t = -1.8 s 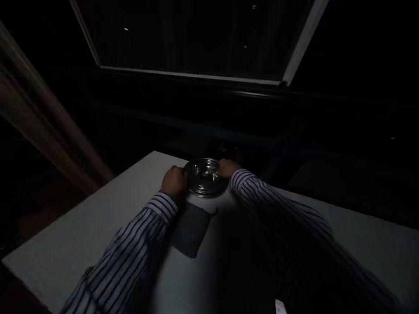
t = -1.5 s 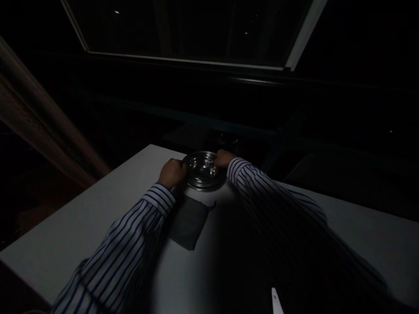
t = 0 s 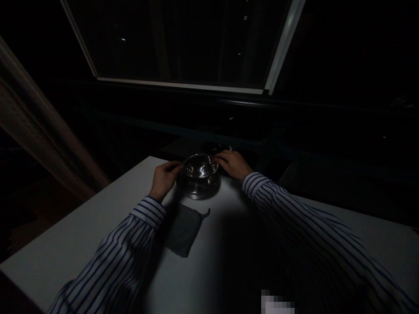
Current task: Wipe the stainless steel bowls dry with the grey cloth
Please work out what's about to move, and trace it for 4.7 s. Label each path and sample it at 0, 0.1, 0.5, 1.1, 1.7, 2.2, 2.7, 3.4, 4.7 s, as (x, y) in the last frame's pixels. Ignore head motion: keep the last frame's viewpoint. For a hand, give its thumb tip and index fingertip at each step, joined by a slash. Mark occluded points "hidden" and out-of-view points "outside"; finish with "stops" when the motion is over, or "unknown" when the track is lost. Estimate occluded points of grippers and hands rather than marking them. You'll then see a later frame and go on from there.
small stainless steel bowl: (200, 167) (201, 168) (211, 171) (258, 211) (271, 236) (271, 236) (278, 243) (278, 243) hidden
grey cloth: (183, 230) (183, 230) (183, 230) (183, 230) (183, 230) (183, 230) (183, 230) (182, 236) (266, 302)
left hand: (184, 167)/(184, 165) (184, 168)/(184, 166) (192, 172)/(193, 169) (238, 206)/(237, 200) (255, 232)/(259, 235) (223, 231)/(223, 228) (156, 230)/(154, 231) (170, 228)/(168, 223) (238, 278)/(230, 266)
right hand: (216, 160)/(213, 160) (217, 160)/(214, 159) (230, 159)/(226, 158) (280, 196)/(273, 196) (292, 226)/(283, 227) (297, 223)/(287, 212) (207, 258)/(202, 245) (195, 249)/(193, 248) (293, 223)/(285, 230)

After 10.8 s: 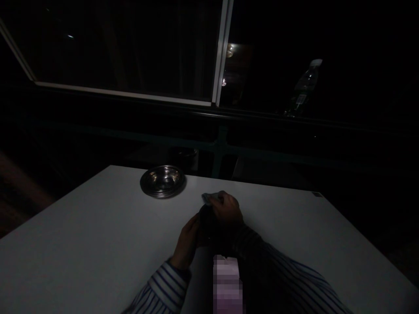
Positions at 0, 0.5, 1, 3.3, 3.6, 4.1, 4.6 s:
small stainless steel bowl: (212, 223) (214, 219) (213, 217) (215, 217) (216, 217) (214, 216) (228, 221)
grey cloth: (211, 208) (206, 209) (202, 211) (217, 224) (251, 215) (264, 218) (239, 213)
left hand: (203, 220)/(205, 211) (200, 220)/(204, 212) (201, 220)/(204, 214) (205, 219)/(205, 214) (205, 230)/(202, 218) (216, 233)/(222, 227) (221, 212)/(224, 212)

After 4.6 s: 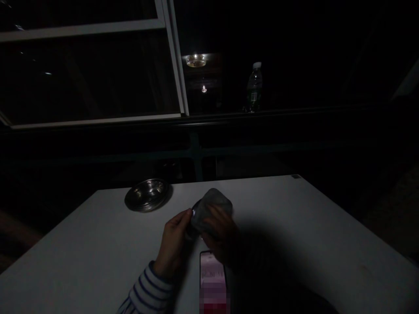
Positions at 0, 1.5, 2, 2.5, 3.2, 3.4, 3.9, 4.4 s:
small stainless steel bowl: (202, 219) hidden (198, 226) (195, 224) (198, 228) (196, 228) (196, 228) (197, 223)
grey cloth: (211, 209) (202, 224) (201, 218) (200, 223) (201, 223) (201, 224) (200, 222) (215, 217)
right hand: (207, 235)/(203, 222) (196, 247)/(187, 239) (196, 233)/(189, 218) (199, 240)/(190, 227) (200, 229)/(194, 213) (202, 229)/(196, 211) (197, 232)/(191, 213) (214, 211)/(208, 201)

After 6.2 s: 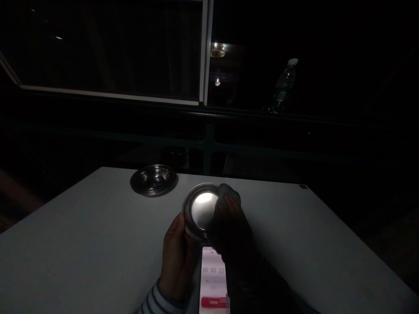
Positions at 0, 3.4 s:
small stainless steel bowl: (204, 212) (214, 221)
grey cloth: (226, 204) (231, 218)
left hand: (187, 217)/(196, 219) (205, 218)/(206, 215)
right hand: (209, 234)/(215, 208) (231, 209)/(227, 201)

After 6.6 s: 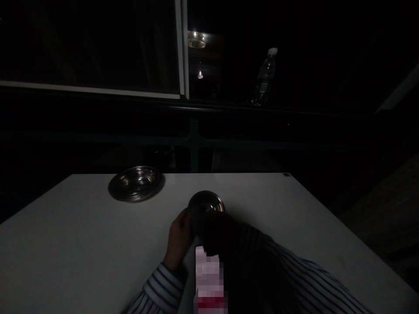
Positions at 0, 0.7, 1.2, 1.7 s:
small stainless steel bowl: (206, 212) (234, 199) (254, 191) (257, 189)
grey cloth: (204, 227) (278, 208) (299, 207) (298, 208)
left hand: (194, 214)/(196, 210) (219, 202)/(221, 198) (245, 189)/(244, 189) (248, 189)/(248, 191)
right hand: (207, 226)/(201, 224) (283, 201)/(280, 196) (307, 204)/(303, 200) (308, 205)/(302, 202)

